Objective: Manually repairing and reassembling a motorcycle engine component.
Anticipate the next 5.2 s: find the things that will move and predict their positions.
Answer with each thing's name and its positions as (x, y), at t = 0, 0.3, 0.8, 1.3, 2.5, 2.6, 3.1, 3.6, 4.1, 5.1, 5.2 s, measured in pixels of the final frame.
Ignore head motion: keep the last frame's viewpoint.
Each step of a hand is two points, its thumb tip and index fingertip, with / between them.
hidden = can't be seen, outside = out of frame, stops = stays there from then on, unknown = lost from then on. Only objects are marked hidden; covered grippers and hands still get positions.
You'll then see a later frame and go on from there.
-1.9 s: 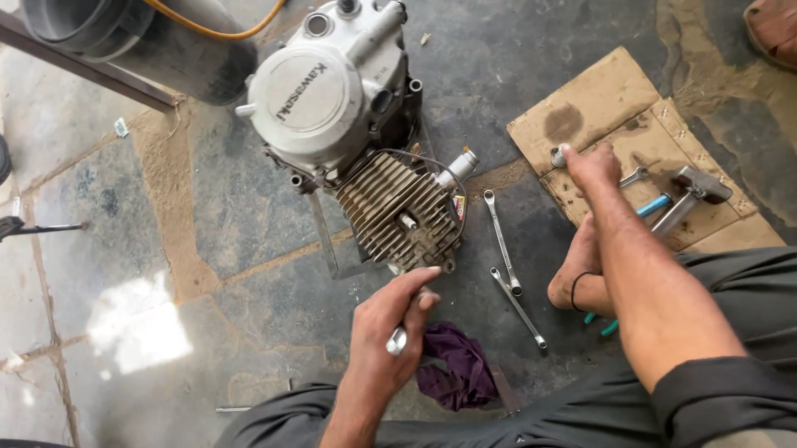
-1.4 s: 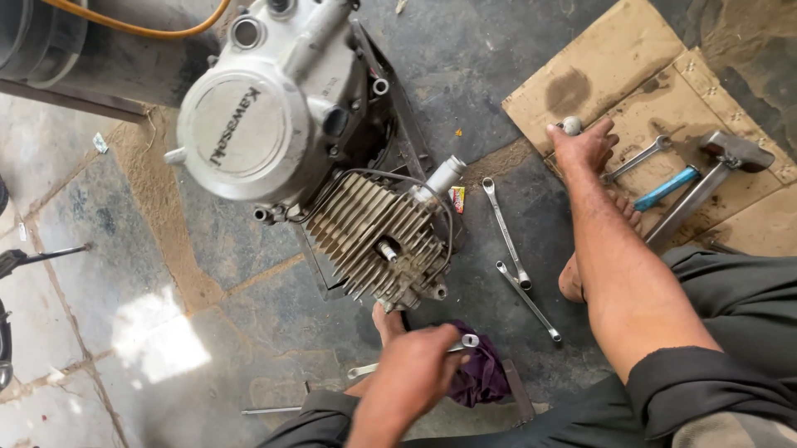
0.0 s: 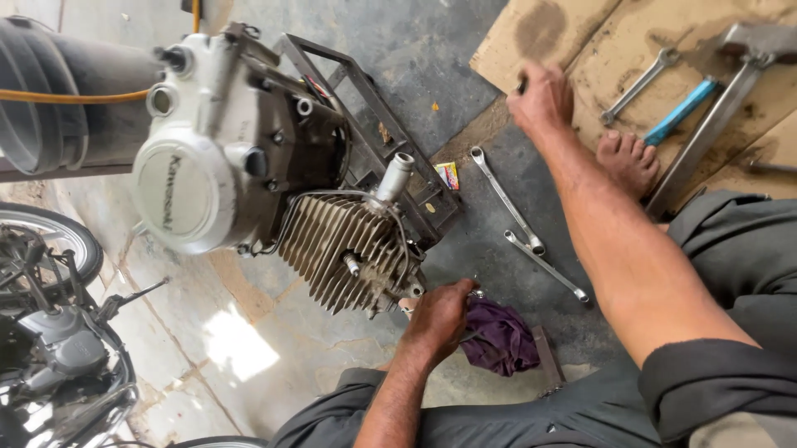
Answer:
round metal tappet cap: (523, 82) (521, 117) (459, 210) (416, 241) (427, 244) (425, 243) (426, 247) (431, 250) (425, 243) stops
long silver ring spanner: (442, 302) (443, 296) (442, 283) (479, 294) hidden hidden (360, 336) (359, 344) (369, 344) stops
left hand: (459, 297)/(473, 285) (460, 294)/(473, 282) (459, 277)/(469, 264) (485, 293)/(495, 283) (503, 292)/(497, 283) (502, 300)/(496, 285) (372, 351)/(378, 328) (366, 356)/(366, 331) (372, 357)/(369, 330) stops
right hand: (520, 96)/(526, 76) (514, 112)/(511, 98) (477, 185)/(461, 174) (417, 242)/(403, 226) (429, 248)/(411, 234) (426, 247)/(411, 233) (428, 245)/(405, 224) (451, 248)/(405, 222) (440, 244)/(413, 215) (425, 231)/(427, 240) (427, 232)/(425, 239)

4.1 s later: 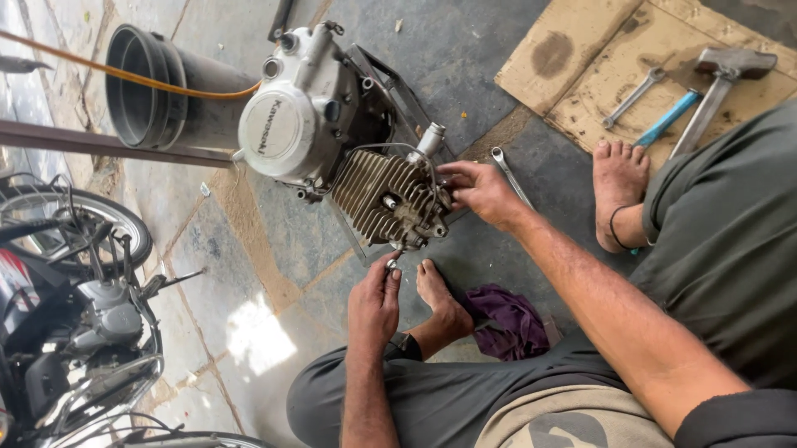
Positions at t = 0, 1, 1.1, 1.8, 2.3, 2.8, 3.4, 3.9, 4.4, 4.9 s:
long silver ring spanner: (395, 261) (395, 264) (394, 262) (390, 269) (388, 264) (380, 263) (401, 254) (415, 240) (404, 246) (392, 252)
left hand: (396, 270)/(395, 251) (398, 275)/(394, 259) (398, 273)/(394, 257) (394, 278)/(388, 264) (392, 272)/(384, 256) (382, 274)/(375, 259) (405, 259)/(397, 240) (417, 235)/(410, 225) (409, 254)/(403, 233) (395, 263)/(389, 249)
right hand: (458, 197)/(437, 172) (446, 190)/(447, 199) (447, 188)/(446, 196) (446, 187)/(444, 194) (447, 188)/(453, 199) (444, 184)/(439, 179) (426, 180)/(437, 197) (431, 184)/(436, 192) (429, 187)/(436, 195) (440, 175)/(444, 192)

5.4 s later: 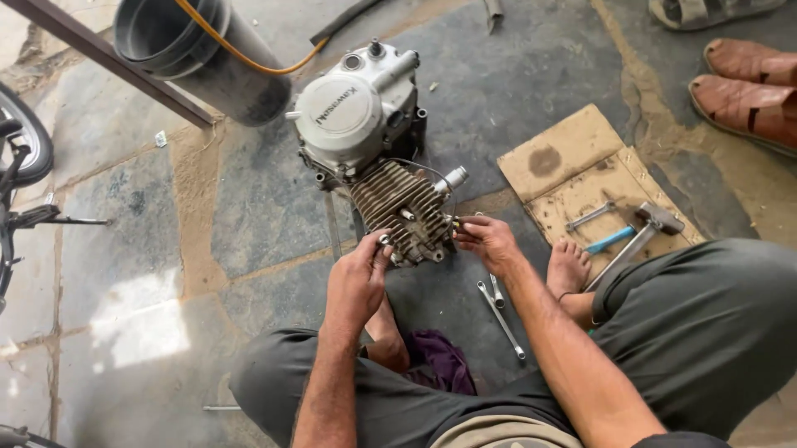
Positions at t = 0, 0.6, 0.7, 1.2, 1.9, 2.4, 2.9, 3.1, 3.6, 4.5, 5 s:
right hand: (470, 223)/(463, 220) (451, 225)/(450, 231) (450, 222)/(449, 233) (460, 222)/(457, 219) (462, 224)/(459, 220) (459, 223)/(456, 219) (455, 225)/(452, 221) (454, 225)/(451, 220) (460, 236)/(457, 235) (457, 242)/(454, 240) (460, 230)/(457, 223)

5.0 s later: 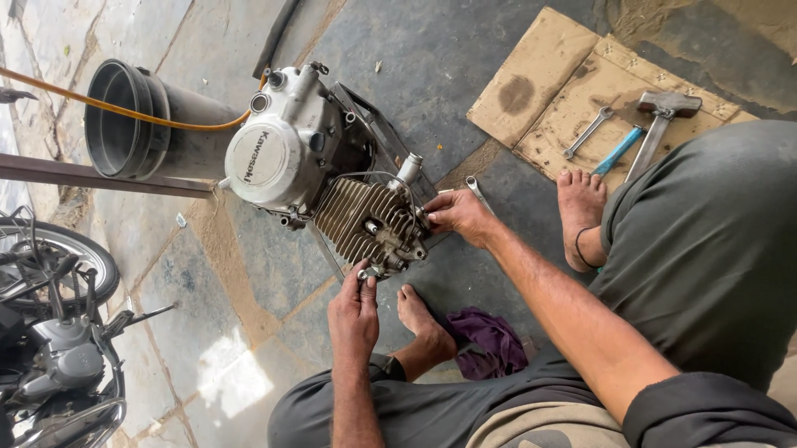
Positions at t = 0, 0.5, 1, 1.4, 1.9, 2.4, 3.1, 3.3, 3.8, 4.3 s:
round metal tappet cap: (423, 220) (418, 226) (418, 243) (426, 228) (442, 218) (442, 216) (442, 213) (439, 212) (435, 207) (435, 207)
long silver ring spanner: (370, 275) (362, 276) (384, 258) (398, 247) (390, 239) (381, 236) (363, 239) (359, 243) (345, 272) (336, 277)
left hand: (372, 276)/(367, 260) (361, 277)/(358, 277) (386, 254)/(379, 244) (401, 248)/(389, 235) (388, 242)/(381, 223) (375, 236)/(367, 213) (354, 227)/(350, 211) (349, 231)/(345, 216) (317, 250)/(319, 229) (289, 265)/(300, 243)
right hand: (430, 216)/(425, 210) (421, 222)/(417, 217) (412, 226)/(419, 239) (416, 222)/(425, 236) (435, 217)/(431, 221) (434, 206)/(444, 228) (438, 210)/(437, 220) (437, 198)/(444, 218) (664, 81)/(636, 82) (706, 158)/(666, 169)

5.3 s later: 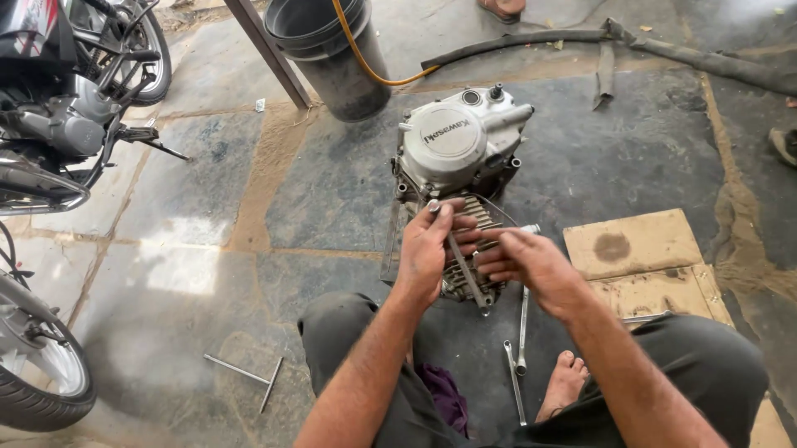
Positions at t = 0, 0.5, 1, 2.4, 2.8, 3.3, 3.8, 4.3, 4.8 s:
long silver ring spanner: (460, 259) (593, 235) (553, 253) (526, 311) (514, 295) (538, 270) (542, 294) (580, 223) (587, 223)
left hand: (444, 208)/(459, 203) (528, 246)/(522, 202) (453, 260)/(449, 233) (445, 277)/(441, 233) stops
right hand: (512, 231)/(486, 234) (582, 217)/(569, 222) (548, 261)/(558, 262) (518, 278)/(510, 282) (512, 266)/(503, 270) (524, 263)/(517, 268) (529, 280)/(523, 283) (595, 217)/(586, 211) (612, 213)/(598, 211)

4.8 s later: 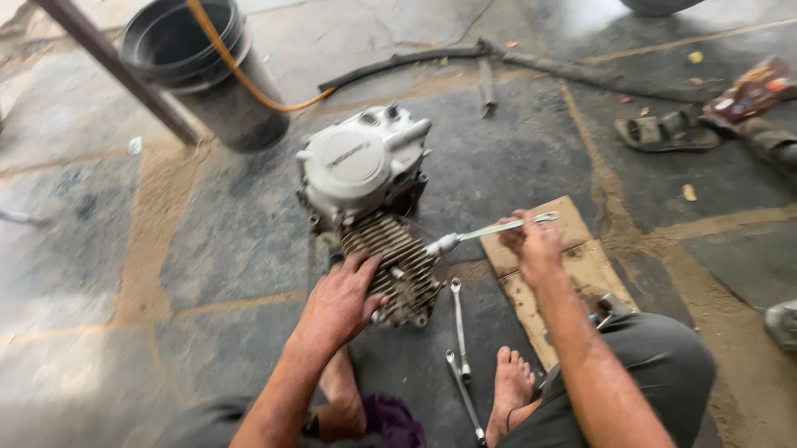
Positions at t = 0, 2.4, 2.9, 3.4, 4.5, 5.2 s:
long silver ring spanner: (507, 227) (641, 153) (506, 239) (479, 229) (477, 226) (486, 224)
right hand: (526, 215)/(514, 214) (696, 145)/(675, 138) (521, 214)/(506, 218) (501, 193)/(479, 202) (495, 190)/(474, 200) (507, 188)/(486, 198)

